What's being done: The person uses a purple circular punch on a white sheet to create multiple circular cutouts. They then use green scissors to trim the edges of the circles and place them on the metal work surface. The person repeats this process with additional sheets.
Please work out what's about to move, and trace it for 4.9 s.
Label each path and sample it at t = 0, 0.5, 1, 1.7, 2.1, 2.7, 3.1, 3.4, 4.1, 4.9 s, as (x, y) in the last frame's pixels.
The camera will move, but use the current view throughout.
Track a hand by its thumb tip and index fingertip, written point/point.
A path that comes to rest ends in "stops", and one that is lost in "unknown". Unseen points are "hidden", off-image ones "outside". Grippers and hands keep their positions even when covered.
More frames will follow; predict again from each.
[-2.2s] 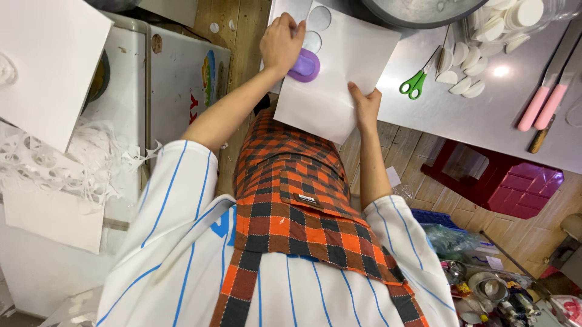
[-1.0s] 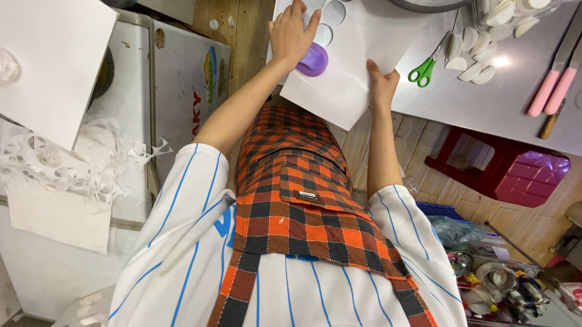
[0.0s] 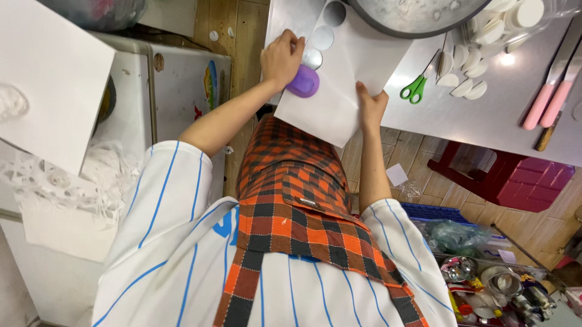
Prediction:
white sheet: (346, 74) (348, 75) (352, 70) (352, 70) (351, 70) (353, 72) (359, 75) (380, 77) (373, 79) (374, 87)
purple circle punch: (302, 80) (306, 77) (307, 84) (306, 86) (305, 86) (303, 86) (304, 87) (305, 82) (312, 77) (315, 79)
left hand: (300, 39)/(295, 45) (309, 40)/(302, 37) (315, 47)/(304, 43) (313, 53)/(301, 49) (313, 52)/(302, 49) (300, 50)/(299, 57) (308, 54)/(303, 58) (285, 51)/(294, 59) (310, 50)/(301, 46) (303, 57)/(301, 63)
right hand: (359, 84)/(360, 85) (361, 82)/(362, 83) (369, 76)/(371, 75) (372, 74)/(375, 71) (370, 74)/(372, 74) (371, 76)/(374, 75) (378, 78)/(378, 79) (390, 92)/(391, 90) (381, 95)/(378, 96) (384, 102)/(382, 100)

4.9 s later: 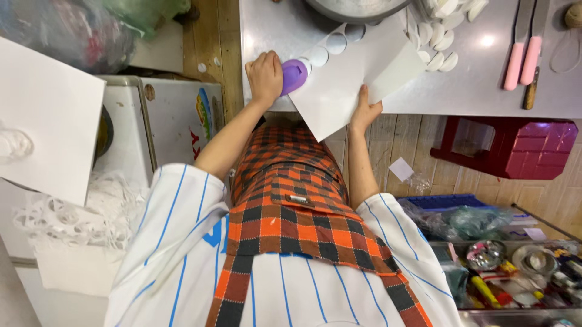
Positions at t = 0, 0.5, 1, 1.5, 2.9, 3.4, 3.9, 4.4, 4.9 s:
white sheet: (353, 74) (425, 71) (435, 90) (375, 72) (340, 71) (341, 72) (341, 72) (341, 74) (346, 62)
purple circle punch: (291, 76) (269, 69) (269, 69) (269, 69) (288, 65) (288, 62) (289, 62) (289, 65) (289, 67)
left hand: (276, 59)/(277, 65) (311, 78)/(303, 62) (346, 103)/(345, 98) (307, 75)/(306, 70) (273, 29)/(264, 20) (274, 29)/(265, 19) (274, 29)/(268, 25) (272, 35)/(269, 33) (286, 31)/(271, 25)
right hand: (365, 86)/(364, 86) (417, 99)/(416, 94) (429, 132)/(438, 117) (341, 107)/(330, 115) (319, 99)/(312, 108) (320, 100)/(316, 104) (322, 99)/(313, 110) (322, 101)/(314, 110) (324, 91)/(317, 99)

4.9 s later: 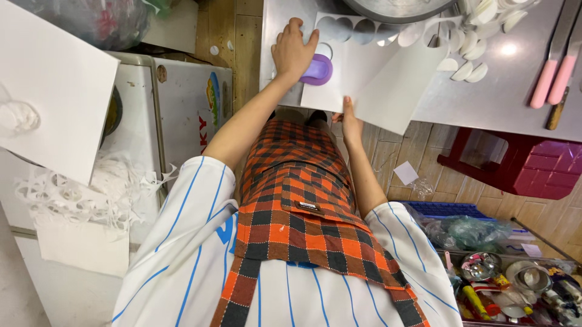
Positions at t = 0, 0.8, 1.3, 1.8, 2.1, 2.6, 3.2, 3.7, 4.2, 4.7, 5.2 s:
white sheet: (373, 69) (374, 65) (376, 60) (379, 64) (387, 58) (383, 58) (386, 57) (395, 67) (422, 90) (403, 80) (418, 93)
purple circle punch: (315, 69) (314, 70) (316, 66) (314, 71) (316, 69) (318, 70) (317, 74) (315, 74) (306, 77) stops
left hand: (316, 32)/(301, 23) (316, 31)/(301, 27) (312, 29)/(303, 28) (307, 37)/(305, 40) (318, 36)/(307, 31) (320, 38)/(308, 31) (307, 37)/(306, 41) (318, 42)/(307, 37) (307, 40)/(299, 36) (356, 130)/(373, 92) (358, 119)/(370, 88)
right hand: (346, 96)/(337, 103) (344, 91)/(333, 103) (345, 88)/(334, 96) (345, 91)/(337, 105) (352, 83)/(342, 92) (351, 75)/(341, 85) (351, 75)/(340, 93) (361, 77)/(349, 91) (386, 95)/(369, 110) (366, 97)/(358, 104) (368, 134)/(363, 146)

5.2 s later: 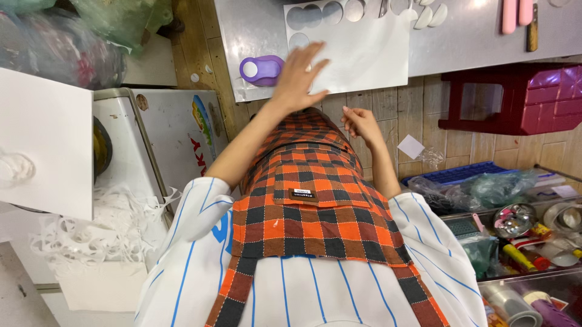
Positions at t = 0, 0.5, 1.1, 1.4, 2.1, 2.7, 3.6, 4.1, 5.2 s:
purple circle punch: (262, 70) (283, 58) (268, 26) (266, 28) (262, 32) stops
stack of white circle cutouts: hidden hidden (287, 61) (293, 60) (291, 60) (307, 68) (335, 76) (337, 75) (345, 98)
left hand: (327, 93)/(328, 60) (284, 56)/(275, 36) (267, 24)/(254, 15) unknown
right hand: (345, 108)/(344, 121) (338, 101)/(341, 112) (310, 85)/(316, 73) (293, 72)/(291, 50) (298, 75)/(298, 57) (317, 68)/(316, 63) (338, 84)/(339, 74) (343, 82)/(348, 77) (354, 96)/(337, 81)

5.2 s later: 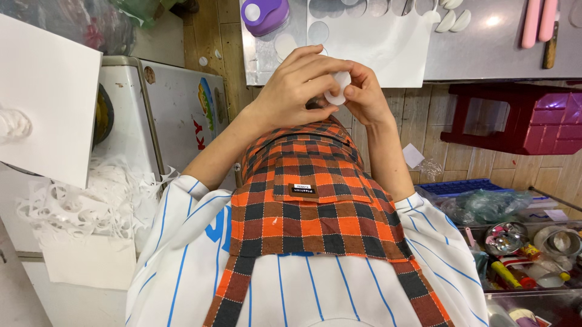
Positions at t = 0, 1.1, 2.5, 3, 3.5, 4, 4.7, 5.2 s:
stack of white circle cutouts: (338, 87) (333, 68) (328, 66) hidden hidden hidden hidden hidden
left hand: (335, 106)/(329, 92) (325, 67)/(315, 56) (327, 65)/(322, 54) (315, 49)/(310, 44) (300, 53)/(297, 49) (286, 50)/(274, 37) (285, 50)/(284, 38) (295, 65)/(284, 48)
right hand: (348, 87)/(333, 70) (336, 71)/(337, 66) (335, 71)/(336, 63) unknown

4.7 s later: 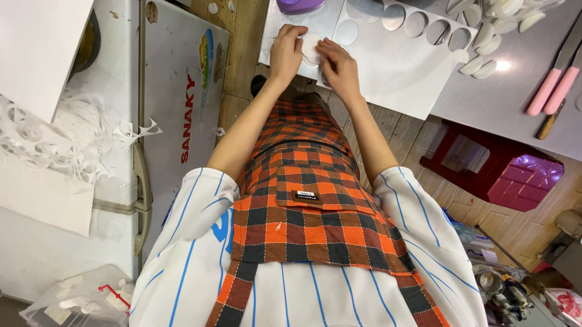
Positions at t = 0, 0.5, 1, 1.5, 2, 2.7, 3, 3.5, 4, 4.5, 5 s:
stack of white circle cutouts: (311, 49) (314, 55) (325, 56) (401, 84) (394, 96) (385, 82) (406, 84) (496, 56) outside hidden hidden
stack of white circle cutouts: hidden hidden hidden hidden (393, 67) (409, 77) (403, 89) (431, 67) (486, 18) (575, 47) (569, 54)
left hand: (303, 41)/(305, 28) (308, 61)/(302, 38) (326, 59)/(318, 38) (370, 53)/(370, 29) (355, 50)/(356, 30) (345, 50)/(351, 3) (362, 51)/(375, 5) (396, 48)/(424, 38) (463, 15)/outside outside outside
right hand: (324, 59)/(317, 47) (329, 62)/(324, 45) (358, 69)/(360, 57) (369, 73)/(371, 56) (379, 78)/(381, 66) (400, 87)/(406, 70) (406, 98)/(398, 91) (435, 78)/(439, 44) (488, 24)/outside (577, 52)/outside (572, 59)/(568, 54)

